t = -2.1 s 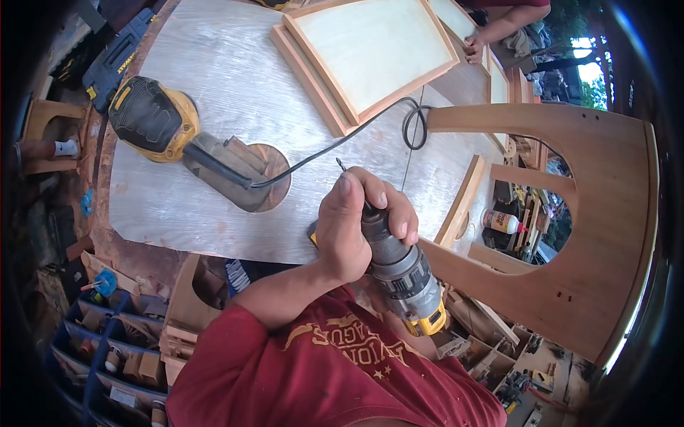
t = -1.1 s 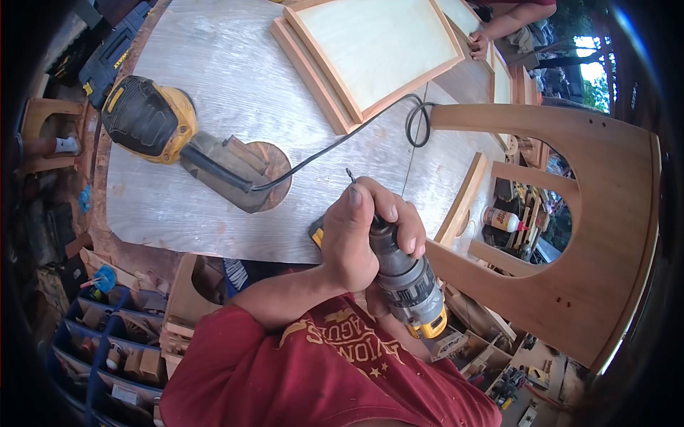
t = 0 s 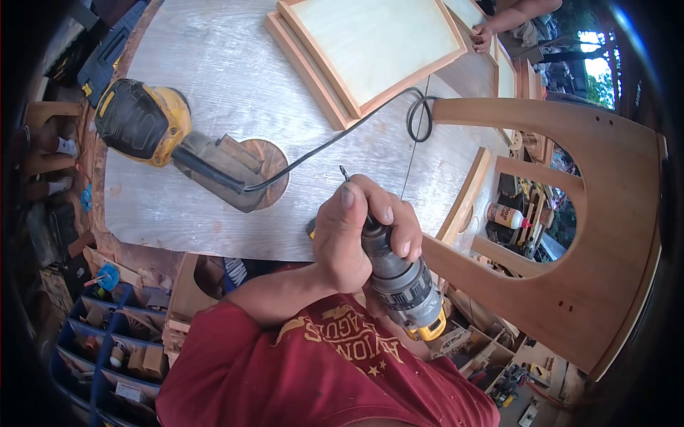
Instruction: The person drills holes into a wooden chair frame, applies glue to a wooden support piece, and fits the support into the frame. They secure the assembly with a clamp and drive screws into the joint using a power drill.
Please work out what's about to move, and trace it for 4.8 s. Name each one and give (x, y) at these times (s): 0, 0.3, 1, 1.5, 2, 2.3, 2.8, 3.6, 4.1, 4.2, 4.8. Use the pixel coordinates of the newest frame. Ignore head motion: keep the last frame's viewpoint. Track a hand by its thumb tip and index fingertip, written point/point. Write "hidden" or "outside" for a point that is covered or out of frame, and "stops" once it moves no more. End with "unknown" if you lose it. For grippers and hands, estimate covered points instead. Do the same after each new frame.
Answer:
yellow DeWalt cordless drill: (406, 288) (406, 289) (410, 288) (413, 296) (414, 292) (445, 313) (456, 374) (416, 408) (400, 411) outside (443, 353)
left hand: (335, 183)/(382, 214) (337, 183)/(381, 213) (345, 204)/(395, 182) (420, 252)/(415, 224) (431, 253)/(421, 230) (473, 316)/(469, 299) (465, 411)/(481, 422) outside (401, 386)/(392, 378) (422, 417)/(414, 387) (426, 386)/(451, 333)
right hand: (413, 214)/(404, 228) (417, 218)/(408, 224) (429, 221)/(421, 209) (407, 239)/(394, 215) (365, 292)/(358, 262) (383, 335)/(367, 300) (403, 365)/(386, 374) (394, 387)/(388, 379) (399, 400)/(449, 394) (400, 404)/(448, 411) (523, 297)/(533, 292)

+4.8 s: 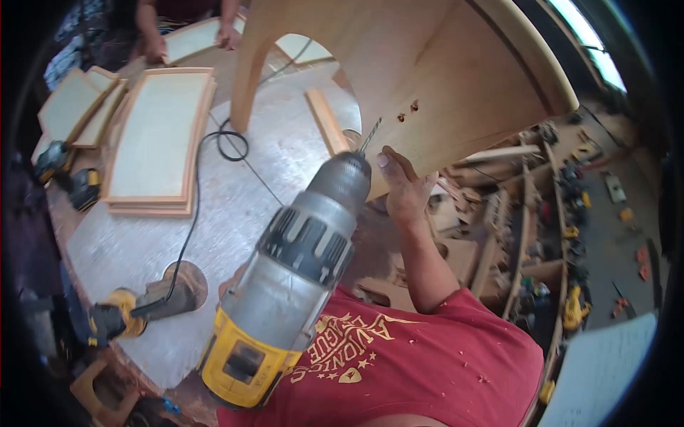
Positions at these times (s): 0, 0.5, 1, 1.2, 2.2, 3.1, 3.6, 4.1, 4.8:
yellow DeWalt cordless drill: (280, 294) (276, 220) (284, 226) (289, 213) (278, 191) (277, 190) (282, 191) (287, 191) (230, 223)
left hand: (301, 328)/(270, 274) (276, 302)/(257, 256) (288, 284)/(272, 247) (299, 260)/(283, 224) (293, 253)/(291, 214) (293, 245)/(293, 207) (301, 242)/(304, 202) (315, 243)/(317, 194) (279, 279)/(270, 219)

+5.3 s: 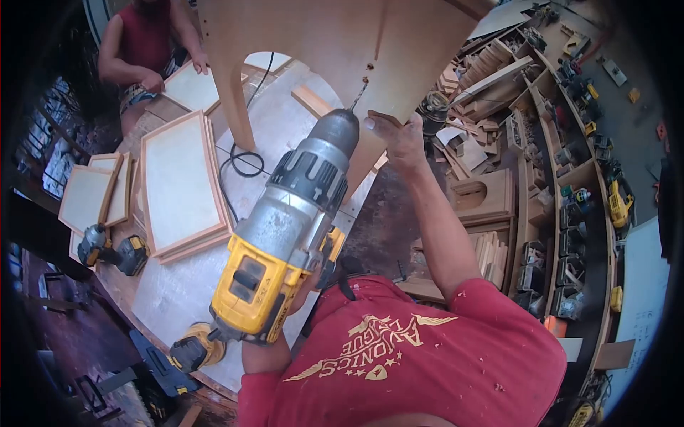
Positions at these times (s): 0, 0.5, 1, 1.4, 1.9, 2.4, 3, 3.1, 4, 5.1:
yellow DeWalt cordless drill: (283, 230) (298, 207) (302, 196) (294, 193) (291, 187) (292, 184) (260, 241) (250, 272) (450, 203) (488, 63)
left hand: (307, 255)/(292, 233) (318, 239)/(304, 216) (319, 229)/(305, 198) (315, 230)/(304, 203) (323, 229)/(308, 197) (323, 223)/(312, 191) (307, 256)/(287, 227) (296, 285)/(273, 255) (467, 216)/(457, 196) (459, 47)/(450, 27)
right hand: (365, 120)/(369, 108) (366, 122)/(371, 106) (366, 123)/(370, 106) (364, 123)/(366, 110) (365, 123)/(365, 108) (365, 121)/(365, 112) (367, 124)/(367, 113) (364, 124)/(366, 114) (446, 202)/(448, 181) (492, 69)/(476, 64)

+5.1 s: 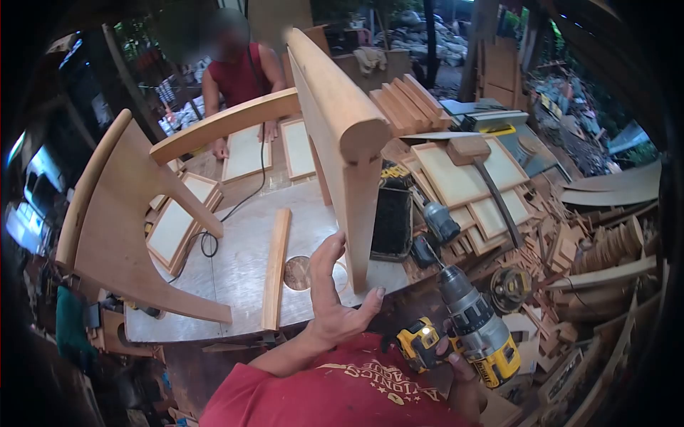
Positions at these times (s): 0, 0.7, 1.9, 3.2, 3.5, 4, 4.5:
yellow DeWalt cordless drill: (476, 333) (489, 231) (469, 182) (442, 175) stops
left hand: (373, 287)/(338, 243) (373, 205)/(345, 203) (374, 260)/(347, 251) (370, 126)/(381, 96) (377, 122)/(388, 93) (370, 124)/(378, 99) (368, 127)/(379, 98)
right hand: (454, 353)/(455, 319) (492, 259)/(470, 237) (485, 209)/(450, 204) (465, 202)/(432, 201) stops

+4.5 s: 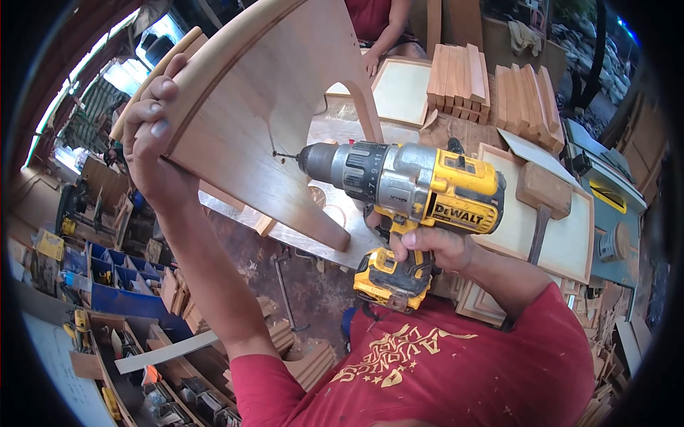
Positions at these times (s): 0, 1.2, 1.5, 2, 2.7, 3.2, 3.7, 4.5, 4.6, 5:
yellow DeWalt cordless drill: (408, 189) (407, 188) (407, 190) (404, 188) (399, 185) (379, 184) (425, 205) (420, 203) stops
left hand: (161, 131)/(159, 110) (165, 132)/(157, 118) (161, 130)/(157, 114) (162, 132)/(153, 120) (164, 135)/(157, 125) (161, 132)/(158, 125) (155, 133)/(158, 104) (263, 177)/(257, 166) (262, 178)/(254, 167) (164, 140)/(141, 104)
right hand: (404, 244)/(378, 215) (400, 242)/(379, 225) (401, 240)/(380, 223) (398, 239)/(374, 214) (391, 236)/(370, 224) (373, 237)/(351, 214) (416, 255)/(389, 229) (416, 256)/(387, 233) (416, 256)/(384, 235) (412, 252)/(383, 230)

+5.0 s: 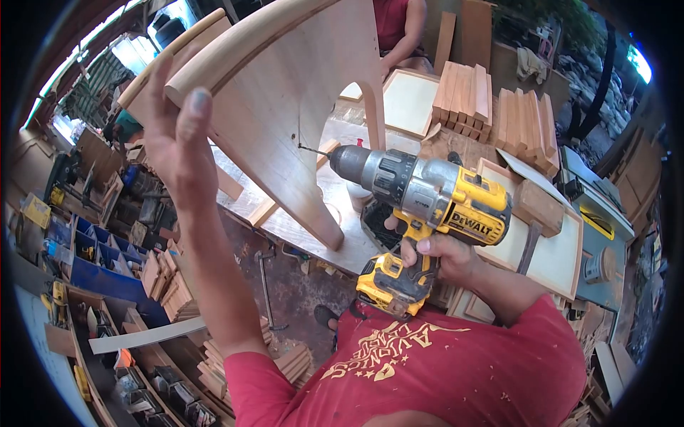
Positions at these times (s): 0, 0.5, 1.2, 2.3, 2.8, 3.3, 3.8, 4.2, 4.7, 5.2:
yellow DeWalt cordless drill: (425, 199) (421, 193) (420, 194) (422, 192) (420, 190) (416, 189) (408, 190) (406, 189) stops
left hand: (201, 92)/(176, 57) (214, 71)/(204, 47) (211, 73)/(204, 45) (212, 73)/(205, 45) (207, 76)/(201, 46) (207, 78)/(202, 46) (211, 79)/(205, 47) (209, 78)/(202, 45) (214, 74)/(204, 49) (215, 75)/(205, 52)
right hand: (419, 246)/(391, 224) (416, 237)/(389, 215) (417, 240)/(391, 216) (416, 238)/(392, 216) (416, 237)/(393, 224) (410, 236)/(388, 226) (402, 233)/(381, 218) (398, 232)/(378, 221) (398, 231)/(380, 220) (404, 235)/(378, 214)

